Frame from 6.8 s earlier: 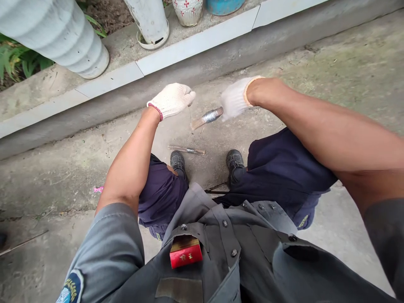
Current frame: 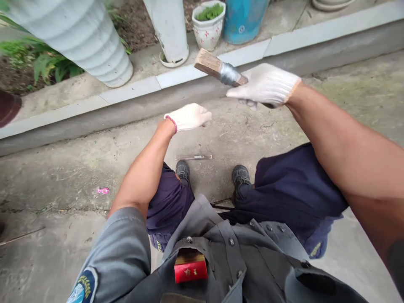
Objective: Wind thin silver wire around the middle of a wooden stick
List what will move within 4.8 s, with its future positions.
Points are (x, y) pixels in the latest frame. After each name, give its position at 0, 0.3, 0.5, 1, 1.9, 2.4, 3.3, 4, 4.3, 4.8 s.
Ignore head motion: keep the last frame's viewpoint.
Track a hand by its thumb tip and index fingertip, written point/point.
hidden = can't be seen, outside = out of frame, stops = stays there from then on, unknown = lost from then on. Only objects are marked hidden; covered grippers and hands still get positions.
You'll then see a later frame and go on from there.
thick wooden stick with silver wire coil: (229, 75) (218, 131) (218, 123) (218, 104) (216, 108) (224, 107) (225, 100) (229, 123) (227, 88) (227, 132)
left hand: (212, 116)/(206, 127) (210, 107)/(205, 119) (209, 113)/(199, 125) (210, 117)/(204, 126) (208, 118)/(202, 124) (215, 127)/(205, 135) (216, 123)/(206, 132) (212, 122)/(201, 130) (216, 124)/(207, 133) (209, 116)/(201, 126)
right hand: (231, 97)/(244, 101) (227, 138)/(237, 132) unknown

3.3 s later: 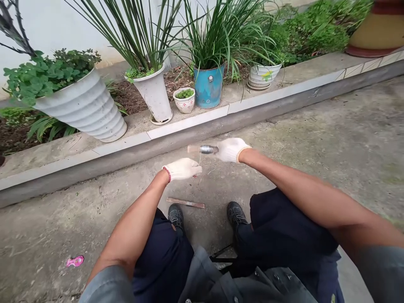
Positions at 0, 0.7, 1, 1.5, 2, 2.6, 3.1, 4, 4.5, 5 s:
thick wooden stick with silver wire coil: (206, 150) (213, 168) (205, 142) (212, 176) (211, 152) (207, 145) hidden hidden (212, 130) (215, 164)
thin wooden stick with a little wire: (186, 203) (186, 204) (187, 203) (188, 205) (184, 207) (189, 207) (190, 203) (191, 210) stops
left hand: (201, 170)/(195, 179) (198, 169)/(190, 177) (201, 171)/(195, 179) (195, 164)/(189, 173) (197, 166)/(193, 173) (202, 170)/(197, 178) (199, 169)/(192, 175) (200, 171)/(195, 176) (202, 170)/(200, 176) (197, 169)/(196, 175)
right hand: (214, 157)/(220, 156) (224, 173)/(228, 169) (210, 154)/(217, 154) (225, 179)/(230, 175) (213, 167)/(224, 164) (211, 154)/(220, 153) unknown

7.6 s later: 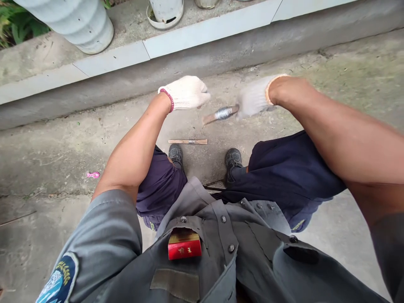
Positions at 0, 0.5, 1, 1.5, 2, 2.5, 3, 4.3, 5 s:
thick wooden stick with silver wire coil: (223, 113) (239, 39) (227, 92) (245, 56) (228, 76) (228, 71) (228, 66) (223, 84) (227, 72)
right hand: (236, 120)/(246, 114) (233, 79)/(244, 82) (235, 103)/(251, 99) (236, 100)/(252, 96) (233, 90)/(248, 89) unknown

